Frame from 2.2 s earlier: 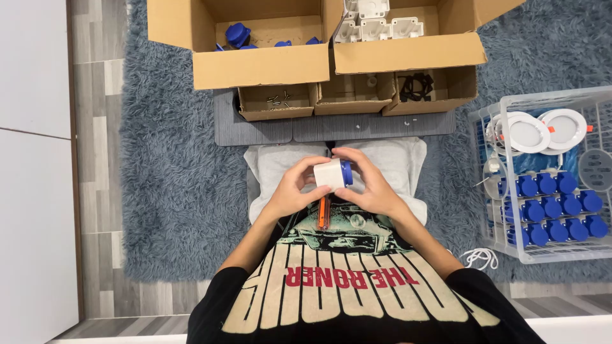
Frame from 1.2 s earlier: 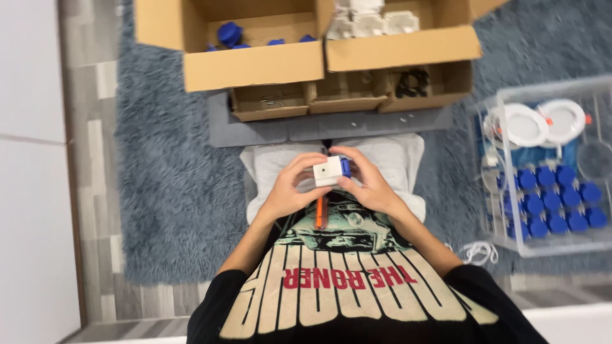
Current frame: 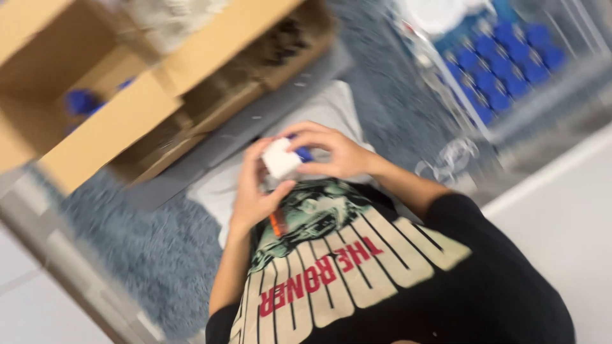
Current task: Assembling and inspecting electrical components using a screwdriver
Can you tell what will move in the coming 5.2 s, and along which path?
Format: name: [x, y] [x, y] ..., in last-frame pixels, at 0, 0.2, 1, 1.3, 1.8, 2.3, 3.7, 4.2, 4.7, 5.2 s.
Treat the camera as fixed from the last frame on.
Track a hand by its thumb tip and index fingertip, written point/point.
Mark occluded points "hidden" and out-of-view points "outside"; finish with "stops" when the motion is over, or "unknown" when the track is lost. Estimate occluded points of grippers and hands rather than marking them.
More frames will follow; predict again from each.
assembled white and blue socket: [286, 157] [282, 162] [287, 161] [299, 152] [348, 125] [523, 35] [497, 49] stops
blue socket cap with black core: [82, 102] [82, 102] [82, 102] [82, 102] hidden hidden [126, 100] [95, 99] [184, 195] [219, 163]
left hand: [299, 183]/[273, 143] [292, 177]/[274, 145] [287, 162]/[277, 131] [290, 155]/[287, 131] [328, 164]/[328, 136] [348, 168]/[351, 153] [149, 115]/[120, 94] [115, 117]/[87, 90] [209, 202]/[178, 180] [239, 175]/[211, 146]
right hand: [299, 170]/[286, 150] [298, 177]/[283, 156] [296, 177]/[283, 155] [310, 165]/[299, 131] [349, 143]/[351, 113] [512, 29]/[528, 13] [400, 38]/[394, 30] [342, 56]/[334, 49] [287, 65]/[294, 61] [259, 64]/[290, 46]

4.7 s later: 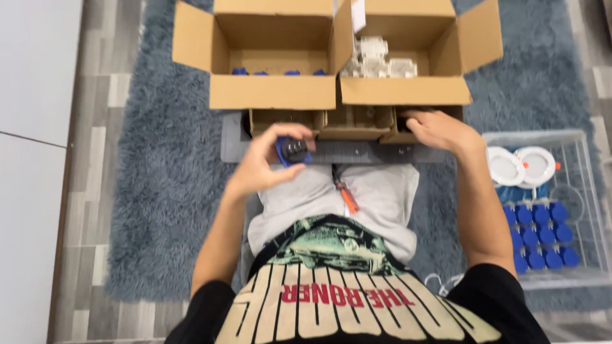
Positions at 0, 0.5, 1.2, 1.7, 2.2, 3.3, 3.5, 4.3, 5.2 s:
blue socket cap with black core: [293, 150] [309, 151] [316, 156] [321, 152] [325, 151] [331, 151] stops
black rubber gasket: hidden hidden hidden [415, 121] [393, 149] [343, 175] [342, 173] [342, 169] [336, 158]
left hand: [307, 168]/[302, 136] [317, 170]/[317, 135] [324, 167]/[318, 145] [327, 166]/[321, 139] [332, 165]/[326, 140] [335, 174]/[339, 174] [333, 172]/[337, 172] [330, 169]/[332, 170] [327, 161]/[327, 163]
right hand: [409, 120]/[406, 123] [389, 107]/[409, 112] [410, 121]/[419, 109] [434, 125]/[423, 116] [409, 145]/[403, 140] [348, 175]/[346, 170] [346, 175]/[347, 172] [349, 171]/[348, 171] [344, 161]/[344, 159]

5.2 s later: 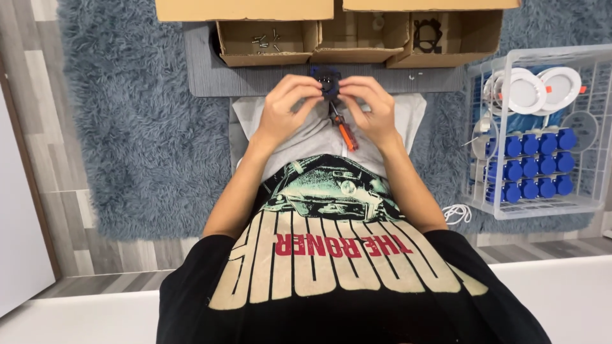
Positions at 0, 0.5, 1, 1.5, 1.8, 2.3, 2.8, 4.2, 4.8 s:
blue socket cap with black core: [326, 83] [326, 83] [326, 83] [326, 82] [326, 83] [325, 85] [326, 84] [328, 97] [332, 106]
black rubber gasket: [330, 89] [327, 79] [325, 76] [325, 80] [325, 83] [323, 85] [324, 85] [326, 98] [330, 107]
left hand: [319, 93]/[320, 96] [316, 84]/[317, 85] [316, 86]/[316, 88] [314, 92]/[314, 93] [320, 103]/[315, 93] [328, 106]/[313, 73] [329, 106]/[313, 73] [328, 114]/[317, 83] [335, 124]/[326, 91]

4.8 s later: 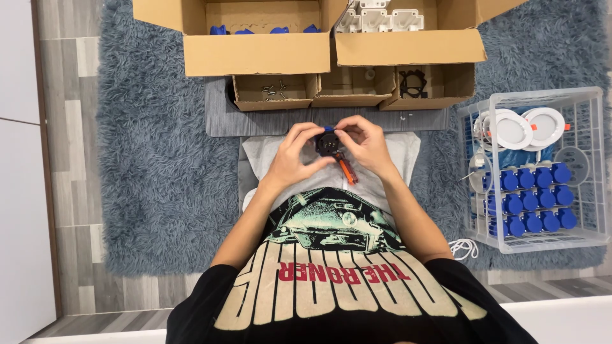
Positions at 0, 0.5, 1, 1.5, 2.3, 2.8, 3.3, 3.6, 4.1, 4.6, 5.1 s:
blue socket cap with black core: [328, 141] [327, 148] [324, 144] [319, 149] [299, 145] [296, 138] [302, 150] [325, 167] [326, 159] [293, 162] [288, 165]
black rubber gasket: [328, 143] [327, 150] [324, 145] [318, 150] [299, 145] [296, 138] hidden hidden hidden hidden hidden
white socket housing: [407, 21] [407, 21] [407, 21] [407, 21] outside [424, 160] [331, 163] [337, 164] [342, 160] [311, 159] [306, 160]
left hand: [332, 157]/[324, 130] [317, 142]/[320, 135] [318, 157]/[324, 128] [320, 175]/[316, 131] [305, 166]/[298, 132] [286, 138]/[293, 117] [312, 169]/[294, 131] [330, 181]/[331, 155] [330, 178]/[328, 148] [303, 159]/[306, 128] [297, 163]/[301, 140]
right hand: [337, 134]/[337, 127] [336, 140]/[335, 134] [336, 137]/[334, 131] [413, 2]/[433, 20] outside [436, 124]/[404, 139] [321, 184]/[324, 146] [321, 181]/[326, 147] [328, 170]/[333, 143] [315, 179]/[307, 134] [323, 96]/[324, 89]

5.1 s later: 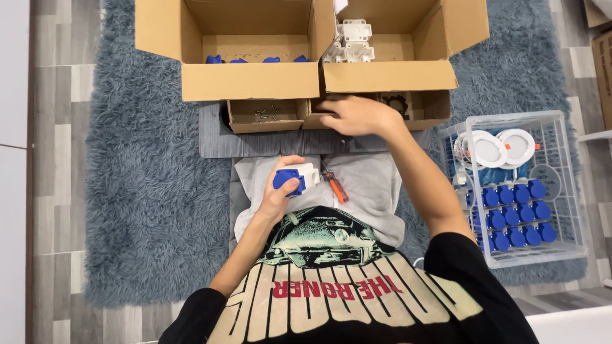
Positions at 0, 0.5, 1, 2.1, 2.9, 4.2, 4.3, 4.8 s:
blue socket cap with black core: [289, 182] [291, 181] [293, 180] [293, 181] [291, 177] [318, 192] [322, 194] [331, 206]
white socket housing: [307, 176] [309, 176] [312, 176] [313, 177] [306, 173] [318, 178] [321, 179] [331, 189]
left hand: [298, 179]/[301, 158] [302, 177]/[305, 160] [303, 176]/[307, 160] [305, 176]/[308, 161] [301, 170]/[305, 157] [338, 197]/[320, 170] [341, 200]/[323, 171] [342, 208]/[341, 184]
right hand: [321, 116]/[322, 111] [311, 101]/[324, 100] [322, 109]/[330, 94] [339, 104]/[343, 95] [318, 180]/[319, 173] [335, 182]/[334, 176] [333, 179]/[332, 176] [338, 167]/[330, 187]

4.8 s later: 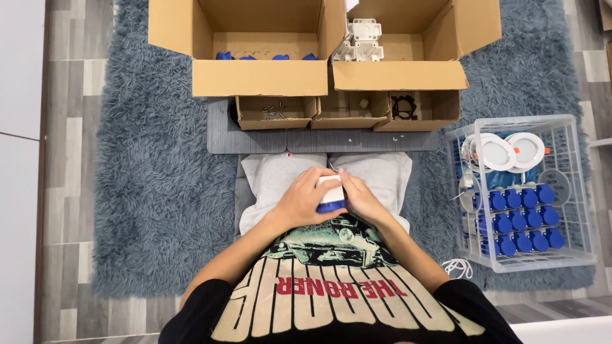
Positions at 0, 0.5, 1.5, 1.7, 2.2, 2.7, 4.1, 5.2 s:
blue socket cap with black core: [331, 205] [319, 184] [307, 143] [307, 143] [310, 144] [315, 142] stops
white socket housing: [331, 189] [324, 171] [304, 149] [303, 149] [307, 150] [312, 149] stops
orange-handled screwdriver: [342, 190] [342, 190] [349, 161] [362, 157] [342, 100] [323, 92] [389, 95] [382, 110]
small metal screw: hidden hidden hidden hidden hidden hidden [290, 107] [294, 125]
left hand: [342, 208]/[342, 184] [337, 199]/[333, 162] [319, 157]/[303, 132] [319, 157]/[303, 133] [315, 159]/[301, 135] [325, 166]/[307, 140] [280, 113]/[279, 107] [292, 129]/[292, 121]
right hand: [339, 167]/[330, 187] [340, 181]/[342, 194] [346, 168]/[356, 157] [372, 163]/[385, 147] [368, 104]/[388, 91] [331, 103]/[344, 82] [415, 95]/[438, 82] [410, 116]/[439, 94]

